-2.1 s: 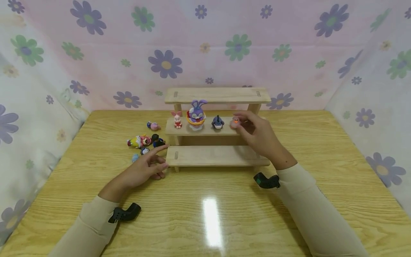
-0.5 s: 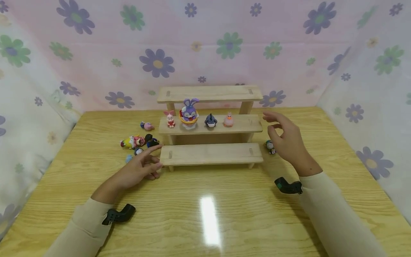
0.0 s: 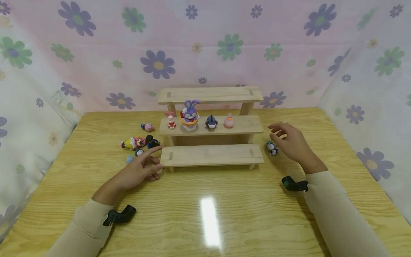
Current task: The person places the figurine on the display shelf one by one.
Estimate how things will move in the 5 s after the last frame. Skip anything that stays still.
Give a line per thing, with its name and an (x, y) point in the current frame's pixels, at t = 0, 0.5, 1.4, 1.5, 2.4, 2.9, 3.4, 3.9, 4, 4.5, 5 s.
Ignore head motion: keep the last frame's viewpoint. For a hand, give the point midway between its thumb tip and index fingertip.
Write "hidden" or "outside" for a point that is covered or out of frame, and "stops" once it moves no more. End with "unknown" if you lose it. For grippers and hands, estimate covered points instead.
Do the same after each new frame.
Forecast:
blue cat figurine with teal hat: (272, 148) (271, 147) (271, 141) (270, 138) (260, 119) (251, 119) stops
right hand: (273, 130) (270, 142) (271, 138) (270, 135) (263, 114) (254, 115) (253, 118) (254, 116) (254, 116) (271, 121) (263, 150)

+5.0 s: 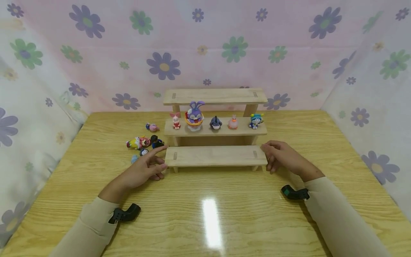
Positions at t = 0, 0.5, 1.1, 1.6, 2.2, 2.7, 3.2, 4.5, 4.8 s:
black-haired figure in blue and black: (157, 142) (157, 142) (157, 142) (157, 142) (159, 143) (157, 143) (155, 137) (180, 134) (207, 142)
left hand: (170, 155) (171, 155) (161, 141) (158, 132) (161, 138) (160, 139) (158, 132) (183, 130) (212, 138)

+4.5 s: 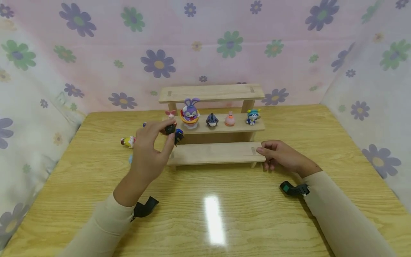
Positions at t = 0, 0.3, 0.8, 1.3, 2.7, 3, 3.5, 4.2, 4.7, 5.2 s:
black-haired figure in blue and black: (175, 133) (203, 140) (240, 143) (254, 146) stops
left hand: (177, 128) (208, 136) (248, 139) (263, 142) (253, 142) (233, 133) (178, 103) (152, 109) (153, 121) (157, 125)

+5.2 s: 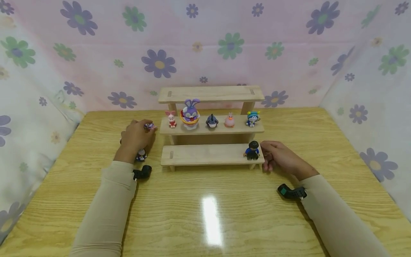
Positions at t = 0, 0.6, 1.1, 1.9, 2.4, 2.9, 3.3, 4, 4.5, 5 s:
cat figurine with pink hat: (149, 126) (148, 130) (145, 113) (147, 94) (179, 105) (216, 124) (229, 126) (235, 142) (236, 150) (236, 151)
left hand: (157, 125) (155, 128) (149, 108) (152, 89) (185, 102) (218, 124) (233, 127) (243, 143) (243, 151) (245, 150)

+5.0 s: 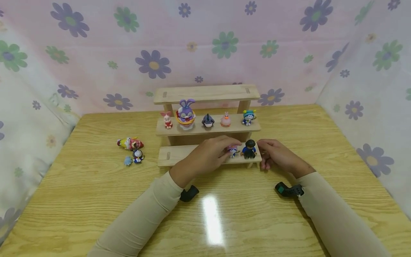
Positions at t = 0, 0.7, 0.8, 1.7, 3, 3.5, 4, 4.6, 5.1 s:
left hand: (241, 149) (243, 146) (243, 146) (204, 138) (137, 123) (140, 134) (138, 138) (138, 139) (138, 135)

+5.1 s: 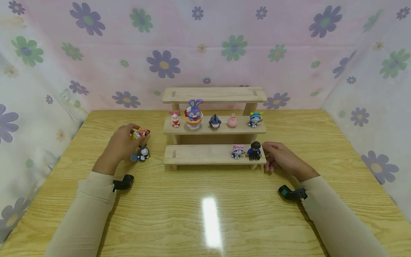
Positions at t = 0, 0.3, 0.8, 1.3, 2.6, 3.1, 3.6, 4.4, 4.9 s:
red bear figurine with yellow outfit: (139, 133) (137, 128) (140, 119) (142, 114) (187, 131) (205, 132) (215, 139) (219, 147) (219, 147)
left hand: (146, 133) (143, 127) (144, 118) (146, 113) (195, 131) (215, 133) (224, 139) (227, 147) (227, 146)

